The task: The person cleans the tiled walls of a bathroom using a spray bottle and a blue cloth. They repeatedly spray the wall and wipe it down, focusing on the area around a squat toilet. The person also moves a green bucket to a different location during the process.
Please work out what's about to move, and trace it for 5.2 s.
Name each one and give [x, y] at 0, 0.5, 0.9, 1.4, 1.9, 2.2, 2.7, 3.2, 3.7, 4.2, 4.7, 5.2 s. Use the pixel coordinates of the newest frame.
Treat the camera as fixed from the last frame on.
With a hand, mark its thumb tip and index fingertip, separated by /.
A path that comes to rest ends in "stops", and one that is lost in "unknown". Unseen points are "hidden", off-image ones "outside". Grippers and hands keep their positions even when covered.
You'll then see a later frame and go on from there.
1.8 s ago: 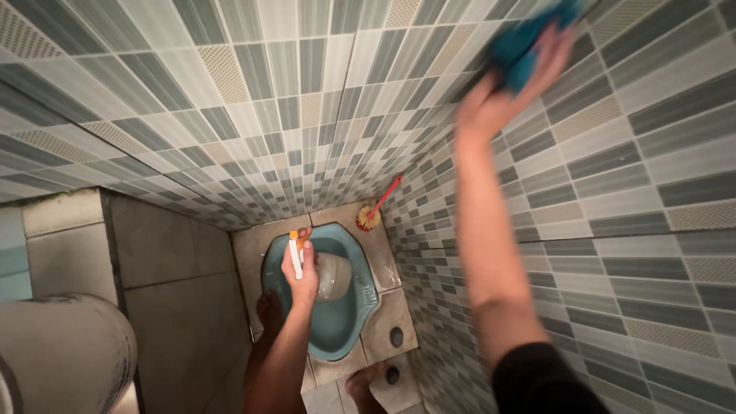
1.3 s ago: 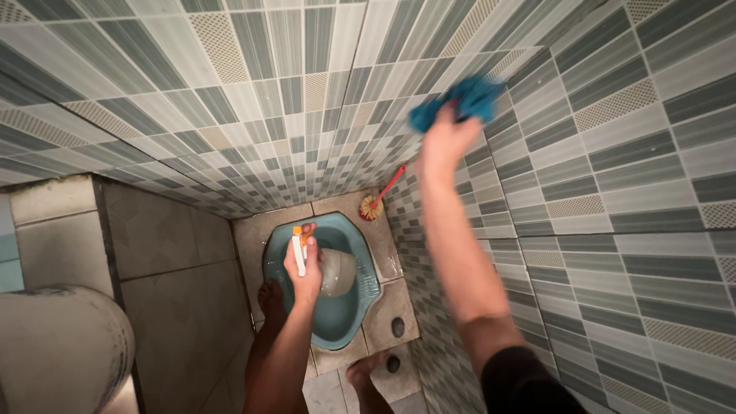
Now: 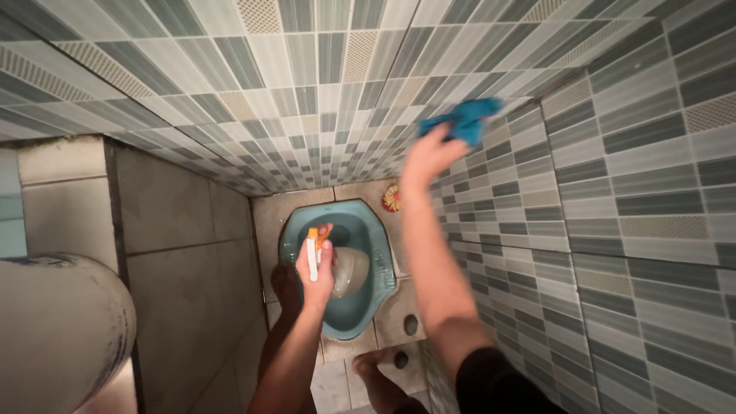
blue cloth: [462, 120] [407, 124] [440, 134] [421, 149] [336, 167] [393, 164] [330, 184] [382, 172] [359, 163] [380, 150] [492, 36] outside
translucent spray bottle with orange nozzle: [337, 267] [343, 270] [346, 267] [337, 257] [328, 248] [327, 248] [321, 248] [313, 239] [327, 245] [331, 253] [321, 267] [343, 305]
left hand: [327, 243]/[326, 229] [334, 248]/[332, 235] [337, 245]/[337, 233] [326, 231]/[324, 219] [315, 222]/[315, 211] [314, 223]/[314, 213] [307, 222]/[305, 211] [301, 218]/[298, 206] [320, 222]/[318, 209] [323, 226]/[319, 213] [328, 249]/[323, 234] [338, 282]/[327, 262]
right hand: [448, 122]/[471, 114] [409, 138]/[419, 118] [428, 135]/[433, 134] [420, 146]/[428, 141] [346, 167]/[342, 164] [401, 157]/[392, 155] [339, 173]/[330, 171] [386, 165]/[383, 161] [368, 158]/[361, 157] [391, 141]/[392, 142] [469, 42]/[519, 22] outside

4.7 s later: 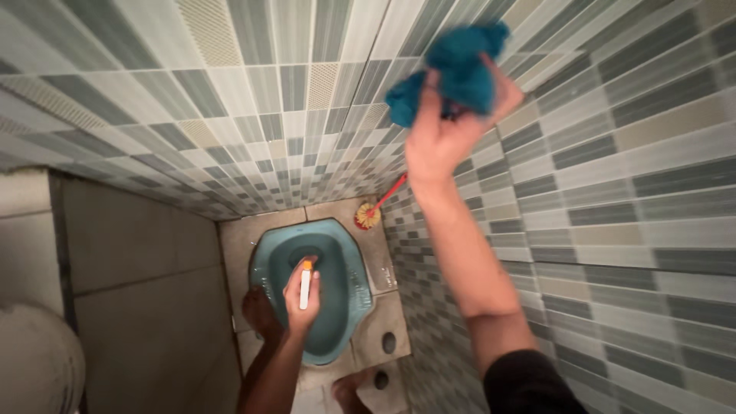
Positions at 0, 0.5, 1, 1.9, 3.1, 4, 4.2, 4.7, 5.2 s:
blue cloth: [455, 71] outside outside [433, 19] [358, 165] [471, 128] [417, 158] [467, 88] [437, 148]
translucent spray bottle with orange nozzle: [308, 292] [332, 329] [338, 371] [334, 395] [334, 390] [333, 338] [329, 342] [327, 311] [326, 287]
left hand: [315, 273]/[310, 259] [326, 306]/[315, 287] [329, 347]/[322, 323] [325, 373]/[316, 349] [325, 369]/[317, 345] [328, 326]/[321, 305] [323, 327]/[316, 306] [324, 287]/[322, 273] [334, 272]/[328, 259]
right hand: [436, 77]/[478, 59] outside outside [438, 75]/[509, 46] [375, 179]/[351, 163] [458, 135]/[488, 130] [430, 146]/[436, 140] [454, 99]/[486, 74] [422, 148]/[418, 151]

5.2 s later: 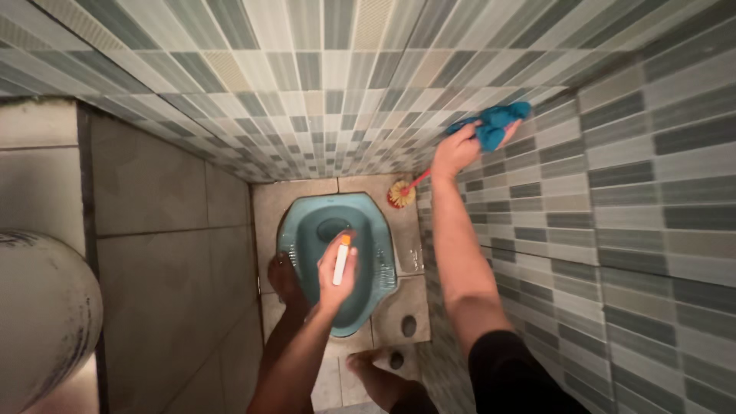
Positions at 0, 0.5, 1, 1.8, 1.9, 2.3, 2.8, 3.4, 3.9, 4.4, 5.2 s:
blue cloth: [492, 123] [397, 145] [386, 167] [364, 171] [354, 169] [383, 135] [379, 149] [368, 112] [407, 65] [383, 109] [366, 34]
translucent spray bottle with orange nozzle: [342, 266] [334, 262] [338, 257] [338, 238] [342, 239] [339, 251] [337, 260] [330, 256] [323, 258] [327, 297] [330, 345]
left hand: [352, 250]/[348, 234] [343, 243]/[339, 227] [339, 241]/[333, 223] [338, 229]/[334, 213] [341, 230]/[338, 213] [341, 236]/[336, 218] [339, 242]/[334, 223] [332, 239]/[328, 221] [328, 237]/[323, 219] [337, 279]/[332, 263] [322, 320]/[310, 288]
right hand: [474, 121]/[468, 124] [403, 147]/[399, 142] [385, 166]/[392, 160] [380, 154]/[375, 151] [368, 154]/[365, 153] [390, 134]/[399, 133] [377, 157]/[385, 140] [367, 117]/[374, 106] [413, 69]/[428, 58] [385, 128]/[381, 102] [381, 66]/[353, 17]

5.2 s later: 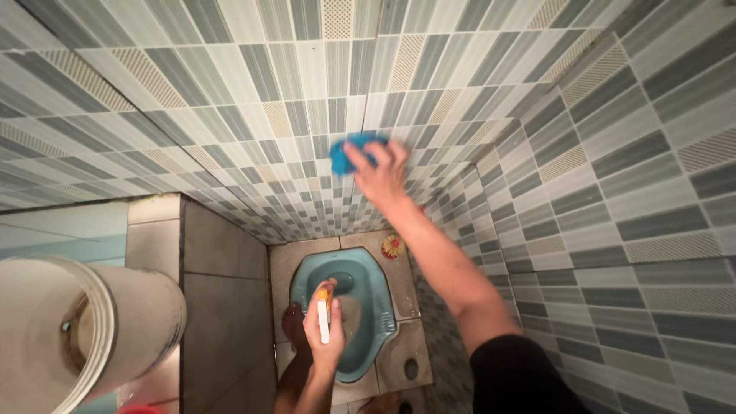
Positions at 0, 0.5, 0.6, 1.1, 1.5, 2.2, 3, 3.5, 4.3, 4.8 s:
blue cloth: [351, 152] [376, 25] outside [554, 20] [417, 81] [388, 184] [401, 202] [376, 211] [352, 227] [400, 273]
translucent spray bottle with orange nozzle: [340, 317] [328, 341] [333, 346] [324, 343] [319, 353] [324, 368] [335, 340] [332, 298] [343, 300] [345, 337]
left hand: [335, 302]/[328, 283] [323, 321]/[319, 302] [327, 320]/[321, 301] [319, 325]/[314, 306] [312, 335]/[307, 314] [319, 348]/[313, 328] [334, 325]/[329, 311] [331, 283]/[328, 272] [346, 286]/[343, 274] [347, 320]/[340, 307]
right hand: [359, 163]/[344, 148] [391, 63]/[389, 27] [393, 35]/outside [522, 31]/[547, 31] [418, 96]/[419, 79] [392, 183]/[397, 180] [402, 200]/[402, 204] [380, 210]/[374, 212] [360, 224]/[354, 222] [418, 262]/[399, 264]

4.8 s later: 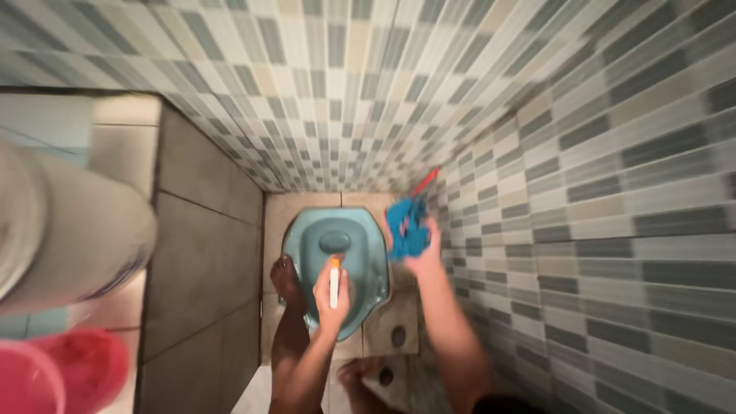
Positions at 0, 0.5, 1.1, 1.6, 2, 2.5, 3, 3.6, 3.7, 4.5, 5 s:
blue cloth: [407, 228] [390, 360] [373, 330] [340, 384] outside [344, 408] [393, 330] [387, 331] [377, 345] [382, 355] [356, 360]
translucent spray bottle with orange nozzle: [338, 289] [359, 346] [330, 353] [282, 377] outside [264, 399] [251, 365] [272, 337] [272, 348] [256, 368] [282, 360]
left hand: [342, 271]/[337, 255] [336, 328]/[337, 306] [280, 333]/[286, 308] [215, 358]/[228, 323] outside/[162, 371] [149, 378]/[176, 339] [186, 276]/[206, 249] [224, 257]/[250, 259] [223, 270]/[249, 254] [187, 253]/[235, 243] [236, 265]/[265, 277]
right hand: [430, 218]/[408, 218] [391, 320]/[367, 321] [381, 311]/[357, 309] [345, 335]/[317, 327] [344, 363]/[320, 354] [353, 358]/[340, 348] [407, 311]/[385, 305] [406, 320]/[381, 298] [399, 333]/[372, 309] [400, 343]/[381, 320] [366, 343]/[350, 331]

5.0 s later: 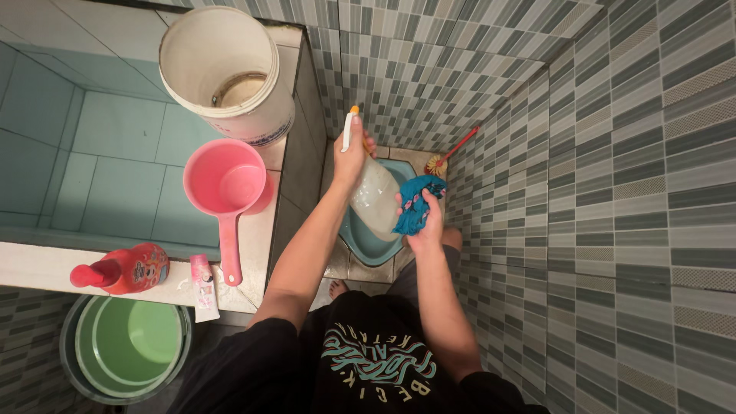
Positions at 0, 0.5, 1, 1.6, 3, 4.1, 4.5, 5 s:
blue cloth: [417, 204] [419, 208] [422, 209] [423, 210] [419, 207] outside outside outside
translucent spray bottle with orange nozzle: [371, 190] [367, 205] [368, 220] [369, 224] [355, 190] [332, 195] [336, 185] [341, 182]
left hand: [355, 117]/[367, 133] [353, 141]/[362, 153] [358, 159]/[365, 171] [366, 160]/[372, 177] [345, 136]/[352, 136] [329, 172]/[327, 152] [332, 167]/[332, 152] [343, 166]/[343, 151]
right hand: [427, 191]/[415, 186] [429, 194]/[416, 190] [432, 197]/[419, 193] [432, 196]/[420, 192] [429, 194]/[418, 188] outside outside outside

